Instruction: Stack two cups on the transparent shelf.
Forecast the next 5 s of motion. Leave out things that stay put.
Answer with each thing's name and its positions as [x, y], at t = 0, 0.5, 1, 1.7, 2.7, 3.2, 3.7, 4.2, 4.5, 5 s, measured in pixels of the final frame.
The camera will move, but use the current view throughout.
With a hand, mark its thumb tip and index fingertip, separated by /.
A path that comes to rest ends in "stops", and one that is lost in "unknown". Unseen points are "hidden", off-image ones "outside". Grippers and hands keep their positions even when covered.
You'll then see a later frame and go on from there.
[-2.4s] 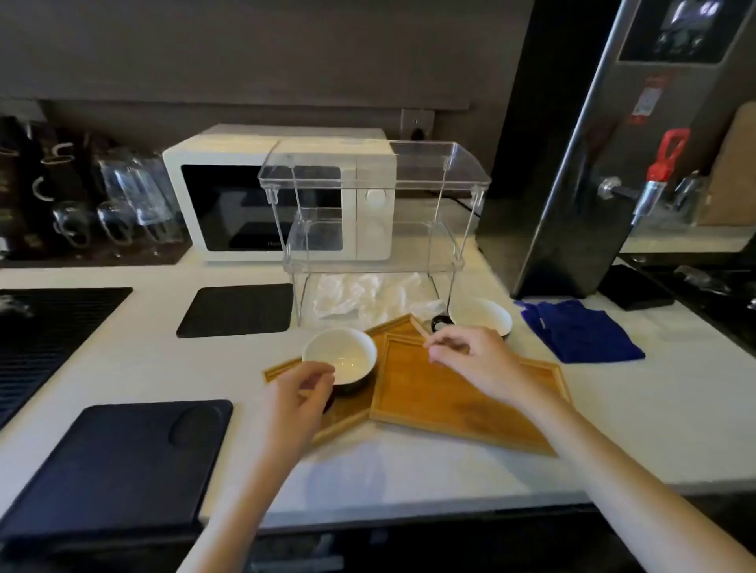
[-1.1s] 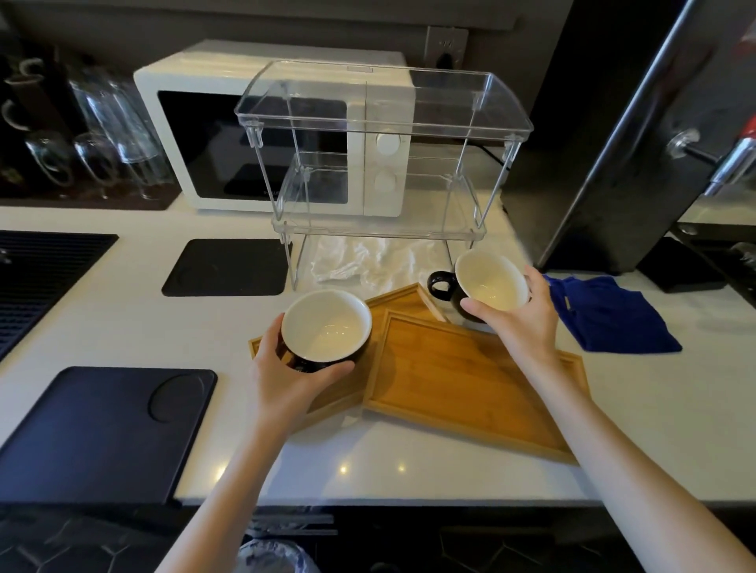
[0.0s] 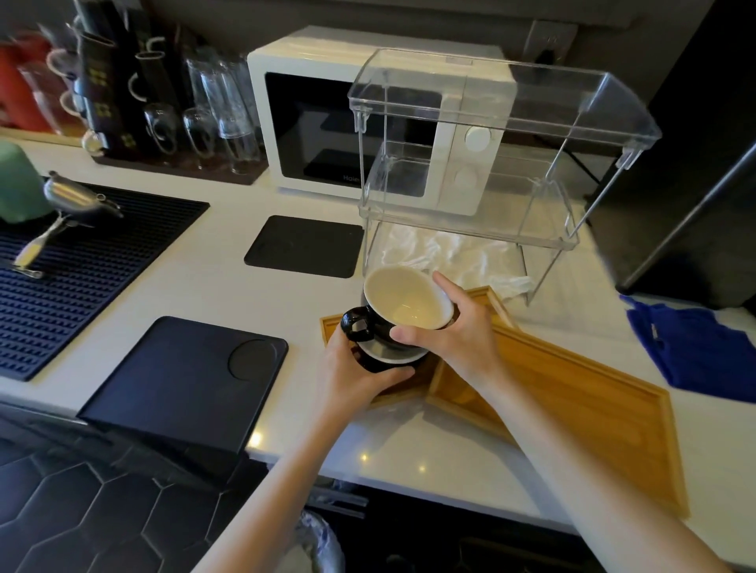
black cup with white interior: [385, 352] [385, 359] [391, 351] [472, 244] [512, 202] [514, 205] [516, 202] [532, 181] [536, 173] [533, 171]
black cup with white interior: [405, 307] [399, 315] [405, 310] [503, 190] [541, 150] [531, 156] [534, 154] [549, 136] [551, 129] [549, 128]
left hand: [414, 369]/[378, 317] [414, 369]/[376, 321] [421, 362]/[383, 317] [496, 260]/[461, 201] [527, 214]/[501, 169] [514, 212]/[470, 161] [522, 205]/[477, 172] [536, 184]/[502, 163] [537, 178]/[516, 154] [527, 174]/[512, 152]
right hand: [397, 337]/[414, 288] [391, 336]/[420, 279] [395, 330]/[417, 281] [504, 217]/[515, 182] [535, 167]/[551, 146] [618, 173]/[607, 167] [566, 216]/[561, 214] [567, 212]/[566, 208] stops

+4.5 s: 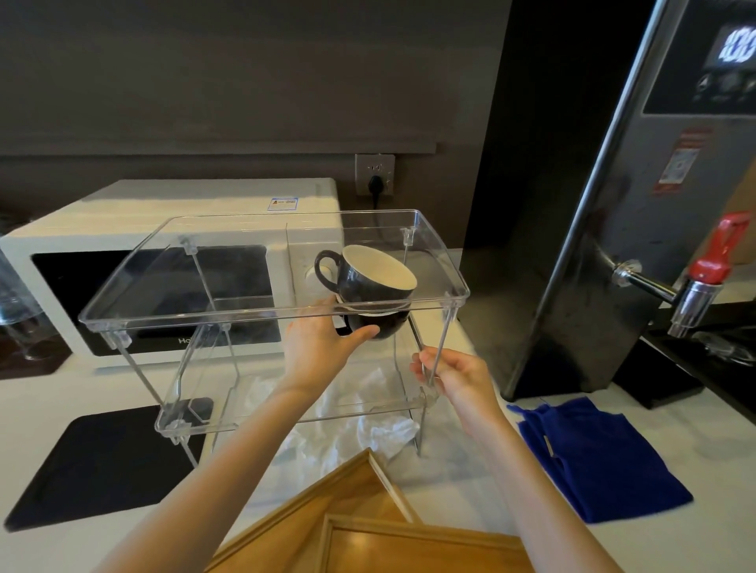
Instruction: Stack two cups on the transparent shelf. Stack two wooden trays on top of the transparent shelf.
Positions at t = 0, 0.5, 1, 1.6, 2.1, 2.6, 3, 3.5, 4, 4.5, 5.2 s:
wooden tray: [425, 551] [425, 551] [425, 551] [425, 551] [425, 551] [425, 551] [425, 551] [425, 551] [425, 551] outside [390, 553]
left hand: [377, 327]/[352, 301] [370, 319]/[352, 293] [373, 320]/[349, 281] [364, 301]/[338, 261] [364, 300]/[330, 266] [366, 301]/[328, 266] [360, 299]/[332, 264] [344, 306]/[331, 289] [338, 447]/[337, 437] outside/[318, 558] outside
right hand: [420, 355]/[416, 354] [420, 354]/[416, 356] [411, 322]/[419, 306] [381, 292]/[405, 259] [393, 293]/[402, 262] [395, 291]/[400, 265] [392, 293]/[401, 267] [411, 299]/[408, 296] [476, 448]/[469, 448] outside outside/[537, 555]

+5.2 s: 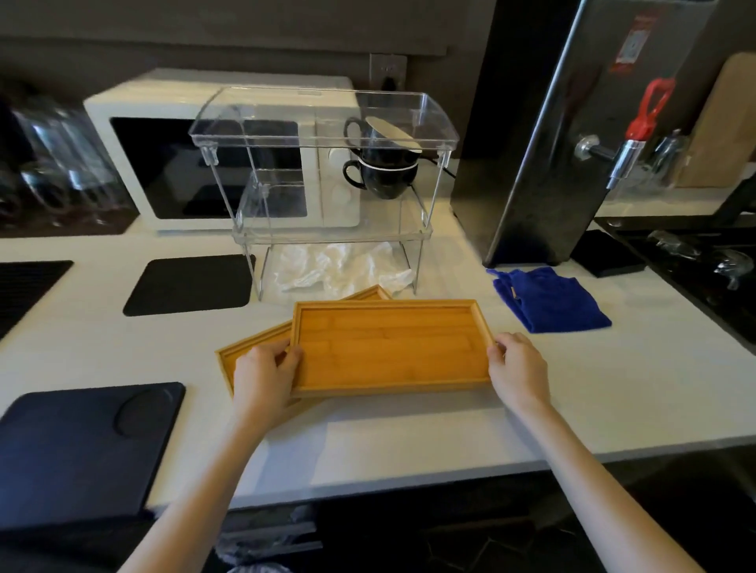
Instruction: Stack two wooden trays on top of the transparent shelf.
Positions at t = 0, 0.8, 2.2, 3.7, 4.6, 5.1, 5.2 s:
wooden tray: [392, 346] [321, 336] [326, 323] [335, 59] [333, 68] [324, 61] [323, 62]
wooden tray: [281, 354] [281, 354] [328, 378] [332, 124] [334, 126] [327, 123] [326, 124]
left hand: [295, 342]/[303, 345] [228, 360]/[217, 358] [208, 321]/[208, 308] [228, 53]/[240, 83] [250, 68]/[232, 57] [253, 122]/[246, 92] [250, 123]/[245, 93]
right hand: [494, 343]/[492, 334] [411, 313]/[410, 306] [464, 308]/[455, 288] [438, 79]/[435, 84] [426, 86]/[430, 71] [410, 118]/[406, 98] [411, 118]/[406, 100]

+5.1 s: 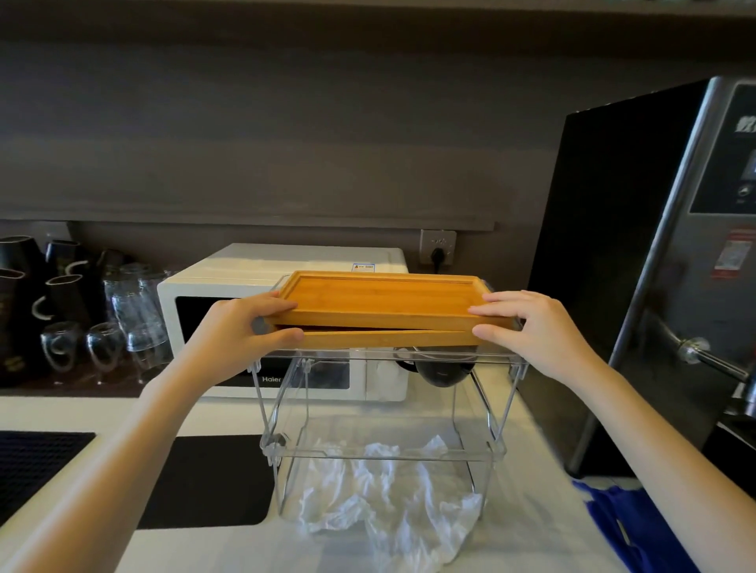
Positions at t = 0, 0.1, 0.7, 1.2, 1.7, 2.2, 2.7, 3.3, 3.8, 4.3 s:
wooden tray: [385, 299] [384, 300] [383, 301] [382, 302] [387, 302] [387, 302] [383, 300] [379, 298] [371, 293] [371, 293]
wooden tray: [380, 337] [379, 338] [383, 338] [384, 337] [387, 337] [387, 337] [383, 333] [377, 331] [368, 325] [368, 324]
left hand: [300, 332]/[298, 298] [297, 334]/[297, 300] [292, 322]/[298, 304] [292, 324]/[296, 305] [290, 326]/[279, 302] [291, 322]/[272, 290] [286, 313]/[266, 284] [261, 338]/[273, 318] [264, 340]/[274, 318] [269, 312]/[265, 316]
right hand: [474, 327]/[467, 303] [474, 326]/[467, 304] [478, 320]/[470, 305] [484, 321]/[476, 306] [498, 329]/[502, 301] [497, 327]/[502, 302] [489, 330]/[499, 303] [441, 330]/[483, 307] [430, 320]/[470, 304] [429, 319]/[469, 297]

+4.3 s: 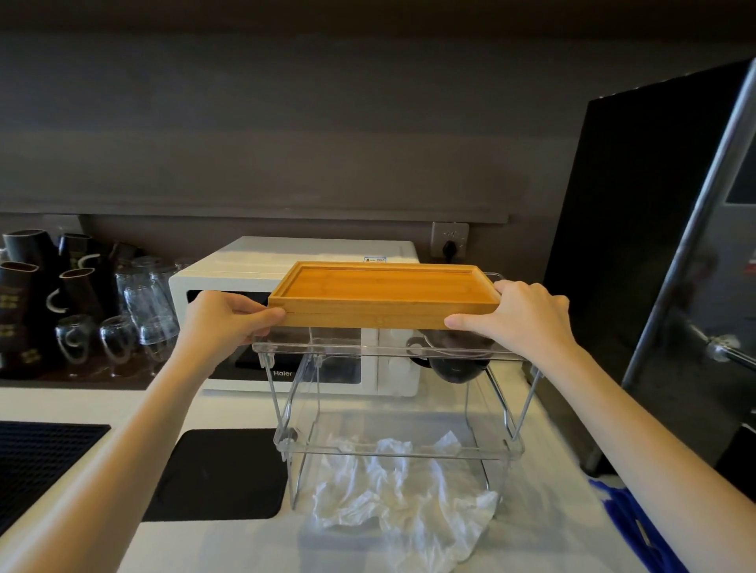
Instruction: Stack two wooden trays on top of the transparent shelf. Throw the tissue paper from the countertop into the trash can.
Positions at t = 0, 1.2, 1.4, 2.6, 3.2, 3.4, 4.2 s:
crumpled white tissue: [352, 486] [352, 486] [352, 486] outside hidden outside outside
crumpled white tissue: [439, 508] [439, 508] [439, 508] outside hidden outside outside
left hand: [282, 307]/[277, 311] [333, 399]/[329, 395] [351, 493]/[347, 495] outside unknown
right hand: [445, 314]/[485, 291] [448, 427]/[438, 421] [437, 505]/[431, 501] outside outside outside outside

